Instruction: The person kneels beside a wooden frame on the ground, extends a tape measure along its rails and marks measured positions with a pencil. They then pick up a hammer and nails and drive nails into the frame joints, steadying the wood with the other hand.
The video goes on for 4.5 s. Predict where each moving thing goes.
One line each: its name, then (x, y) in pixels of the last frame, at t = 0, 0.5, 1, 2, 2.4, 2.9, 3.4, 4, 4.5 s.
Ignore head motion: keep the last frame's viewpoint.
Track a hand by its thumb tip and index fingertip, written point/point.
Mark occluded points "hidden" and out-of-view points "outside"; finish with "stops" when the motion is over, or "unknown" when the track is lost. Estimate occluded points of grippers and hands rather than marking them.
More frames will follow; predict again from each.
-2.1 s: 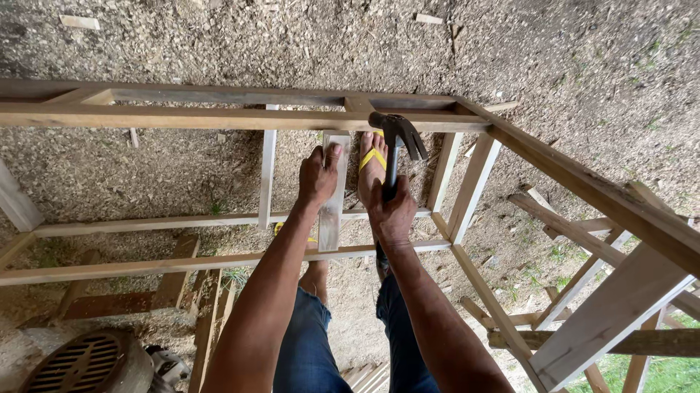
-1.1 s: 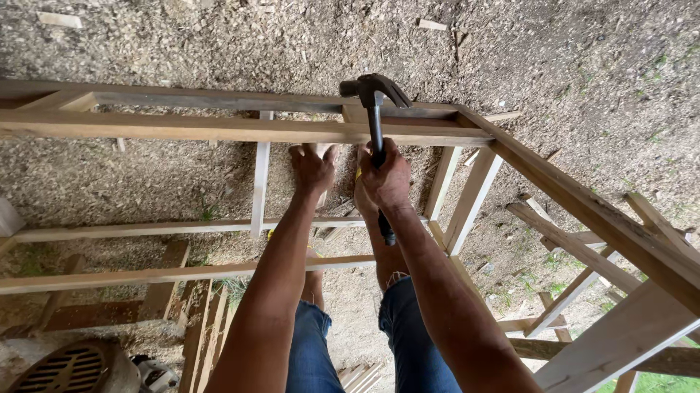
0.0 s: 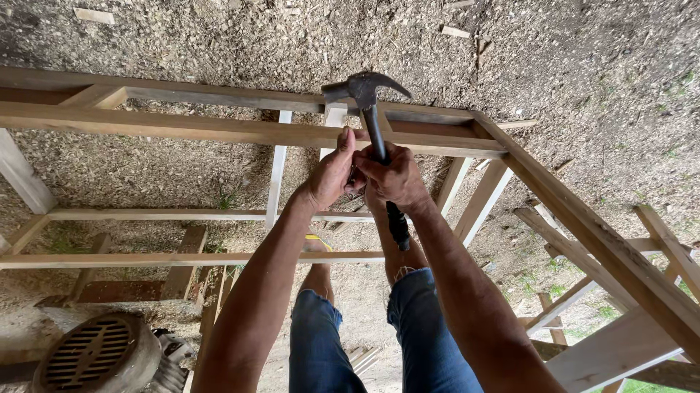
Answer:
claw hammer with black handle: (376, 136) (382, 100) (422, 77) (446, 14) (489, 6) (480, 9) (413, 84) (414, 126) (408, 136)
thin steel nail: hidden (356, 117) (351, 122) (348, 127) (349, 130) (349, 130) (344, 84) (338, 26) (338, 17)
left hand: (347, 121)/(376, 130) (362, 112)/(363, 114) (361, 102)/(357, 106) (363, 104)/(359, 107) (361, 108)/(357, 114) (362, 110)/(357, 116) (346, 107)/(344, 102) (331, 54)/(332, 69) (347, 4)/(342, 7)
right hand: (348, 155)/(346, 153) (354, 94)/(366, 92) (417, 104)/(433, 96) (448, 23)/outside (466, 22)/(477, 1) (439, 46)/(444, 16) (421, 100)/(427, 95) (389, 146)/(418, 134) (382, 161)/(413, 146)

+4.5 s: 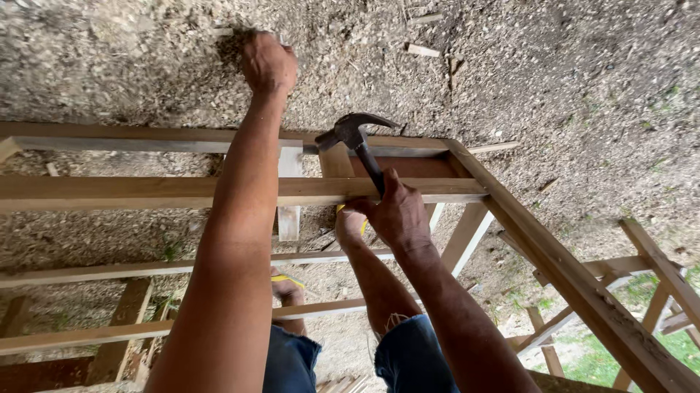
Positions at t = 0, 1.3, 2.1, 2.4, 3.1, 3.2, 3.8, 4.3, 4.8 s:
claw hammer with black handle: (374, 172) (379, 137) (365, 151) (368, 133) (387, 123) (441, 48) (409, 88) (373, 183) (369, 187)
short pale wooden slat: (290, 188) (290, 188) (290, 188) (290, 188) (290, 188) (290, 188) (290, 188) (290, 188) (293, 207)
thin steel nail: (278, 38) (302, 170) (299, 173) (299, 176) hidden hidden hidden (299, 183) (299, 183)
left hand: (288, 22)/(283, 26) (312, 162)/(310, 164) (311, 163)/(312, 161) (312, 165)/(306, 164) (306, 165)/(304, 169) (305, 165)/(303, 168) (306, 165)/(306, 164) (283, 197)/(278, 193) (321, 182)/(297, 179)
right hand: (346, 203)/(381, 183) (387, 139)/(400, 148) (392, 135)/(400, 124) (377, 137)/(382, 138) (416, 138)/(415, 108) (447, 100)/(452, 85) (418, 111)/(421, 102) (346, 193)/(373, 179) (342, 194)/(366, 181)

